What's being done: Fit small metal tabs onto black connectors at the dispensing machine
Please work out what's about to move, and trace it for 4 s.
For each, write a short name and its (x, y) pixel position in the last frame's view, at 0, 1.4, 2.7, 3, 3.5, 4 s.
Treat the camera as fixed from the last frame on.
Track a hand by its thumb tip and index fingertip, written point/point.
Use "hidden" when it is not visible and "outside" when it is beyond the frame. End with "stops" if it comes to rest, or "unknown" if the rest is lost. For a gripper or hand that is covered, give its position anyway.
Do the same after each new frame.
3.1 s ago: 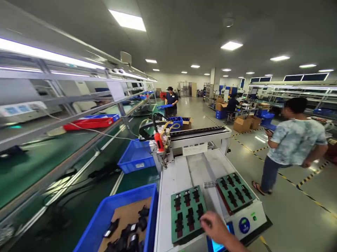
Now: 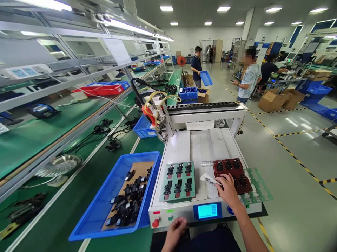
black connector: hidden hidden (221, 196) (218, 199) (218, 204) (217, 201)
left hand: (186, 218)/(185, 221) (203, 181)/(197, 170) (221, 202)/(223, 198) (215, 205)/(219, 210) (215, 210)/(223, 212) (218, 209)/(214, 189)
right hand: (217, 183)/(215, 180) (214, 188)/(209, 186) (229, 181)/(231, 176) (225, 183)/(226, 175) (226, 185)/(227, 176) (229, 180)/(227, 178)

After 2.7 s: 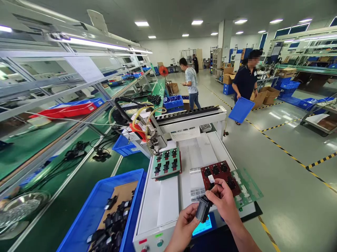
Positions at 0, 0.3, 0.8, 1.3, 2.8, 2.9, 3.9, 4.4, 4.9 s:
black connector: (203, 209) (199, 213) (198, 219) (197, 215) (193, 206) (191, 206) (168, 211) hidden hidden
small silver label: (211, 179) (205, 179) (204, 181) (207, 187) (192, 217) (190, 217) hidden hidden hidden
left hand: (201, 217)/(205, 210) (194, 222)/(201, 225) (193, 228)/(204, 228) (196, 227)/(194, 202) (193, 218)/(188, 199) (192, 219)/(188, 199) (170, 217)/(165, 207) (163, 197)/(163, 198) (192, 188)/(188, 178)
right hand: (208, 191)/(213, 183) (203, 194)/(206, 184) (202, 197)/(206, 186) (206, 190)/(206, 187) (194, 213)/(201, 221) (194, 215)/(200, 211) (191, 220)/(195, 198) (205, 208)/(204, 203) (209, 196)/(207, 194)

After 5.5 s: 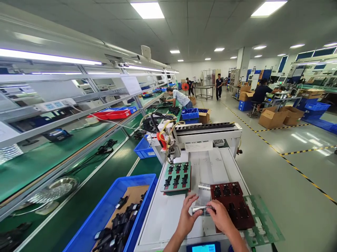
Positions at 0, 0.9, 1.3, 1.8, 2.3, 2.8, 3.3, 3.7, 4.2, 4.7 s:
sheet of silver labels: (201, 209) (205, 209) (205, 209) (204, 211) (204, 217) hidden hidden hidden hidden hidden
black connector: (233, 211) (233, 211) (233, 211) (233, 211) (227, 213) (220, 215) (209, 222) (204, 219) (204, 216) (207, 217)
small silver label: hidden hidden hidden hidden hidden hidden (213, 204) (211, 227) (211, 224) (206, 228)
left hand: (201, 209)/(198, 200) (203, 205)/(200, 198) (199, 206)/(197, 195) (199, 209)/(196, 198) (199, 217)/(197, 201) (215, 226)/(217, 213) (205, 231)/(212, 222) (207, 230)/(201, 210) (207, 226)/(201, 208) (210, 230)/(204, 209)
right hand: (208, 207)/(206, 208) (211, 210)/(208, 211) (211, 206)/(209, 194) (205, 208)/(209, 190) (225, 213)/(225, 198) (228, 201)/(239, 186) (220, 205)/(227, 189) (219, 218)/(226, 195) (219, 218)/(232, 194) (214, 221)/(226, 193)

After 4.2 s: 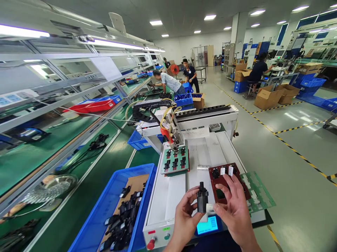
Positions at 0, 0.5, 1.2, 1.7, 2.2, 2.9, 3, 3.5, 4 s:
black connector: (202, 200) (205, 200) (205, 204) (207, 210) (206, 207) (203, 207) (202, 207) (206, 215) (197, 207)
black connector: (241, 189) (241, 189) (241, 189) (241, 189) (241, 189) (241, 189) (235, 191) (216, 207) (208, 203)
small silver label: (210, 208) (205, 212) (205, 216) hidden hidden hidden (203, 212) hidden hidden
left hand: (206, 209)/(199, 193) (209, 212)/(202, 193) (209, 217)/(202, 196) (207, 218)/(203, 196) (207, 214)/(201, 202) (207, 224)/(199, 197) (205, 226)/(201, 196) (213, 226)/(217, 201) (211, 214)/(204, 193)
right hand: (217, 202)/(230, 177) (212, 205)/(223, 177) (212, 214)/(224, 189) (210, 220)/(222, 181) (227, 195)/(235, 178) (243, 183)/(252, 172) (241, 182)/(255, 170) (227, 191)/(234, 173) (221, 200)/(225, 182)

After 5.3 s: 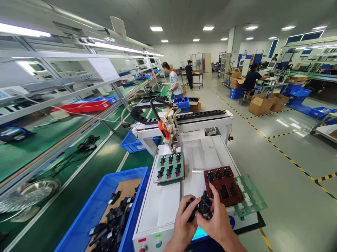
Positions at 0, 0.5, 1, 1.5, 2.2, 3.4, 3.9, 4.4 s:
black connector: (191, 209) (149, 219) hidden hidden hidden hidden hidden hidden
black connector: (205, 204) (146, 205) hidden hidden hidden hidden hidden hidden
black connector: (211, 176) (211, 176) (212, 178) (200, 199) (194, 202) (191, 206) (187, 208) hidden
left hand: (197, 211)/(199, 200) (149, 201)/(149, 207) (135, 210)/(134, 210) (198, 211)/(203, 204) (198, 215)/(190, 197) (197, 220)/(190, 200) (189, 217)/(184, 203) (136, 214)/(130, 214)
right hand: (199, 212)/(209, 183) (211, 184)/(213, 172) (212, 177)/(213, 170) (207, 183)/(212, 176) (198, 205)/(202, 216) (195, 212)/(200, 219) (186, 219)/(191, 200) (205, 230)/(197, 209)

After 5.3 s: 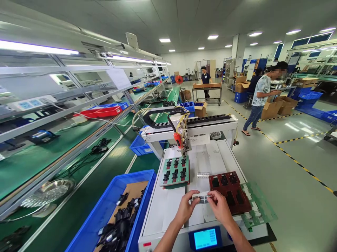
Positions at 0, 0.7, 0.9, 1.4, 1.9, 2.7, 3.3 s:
sheet of silver labels: (201, 198) (201, 198) (201, 199) (200, 201) (205, 216) hidden hidden
black connector: (224, 180) (224, 180) (224, 180) (224, 180) (224, 180) (209, 206) (205, 210)
left hand: (200, 198)/(200, 195) (200, 195)/(199, 200) (200, 195)/(199, 200) (201, 196)/(200, 202) (202, 208)/(202, 200) (207, 213)/(208, 203) (202, 220)/(205, 220)
right hand: (208, 197)/(207, 195) (208, 196)/(207, 196) (210, 199)/(205, 200) (206, 198)/(203, 190) (225, 178)/(227, 167) (213, 186)/(224, 169) (208, 191)/(221, 170)

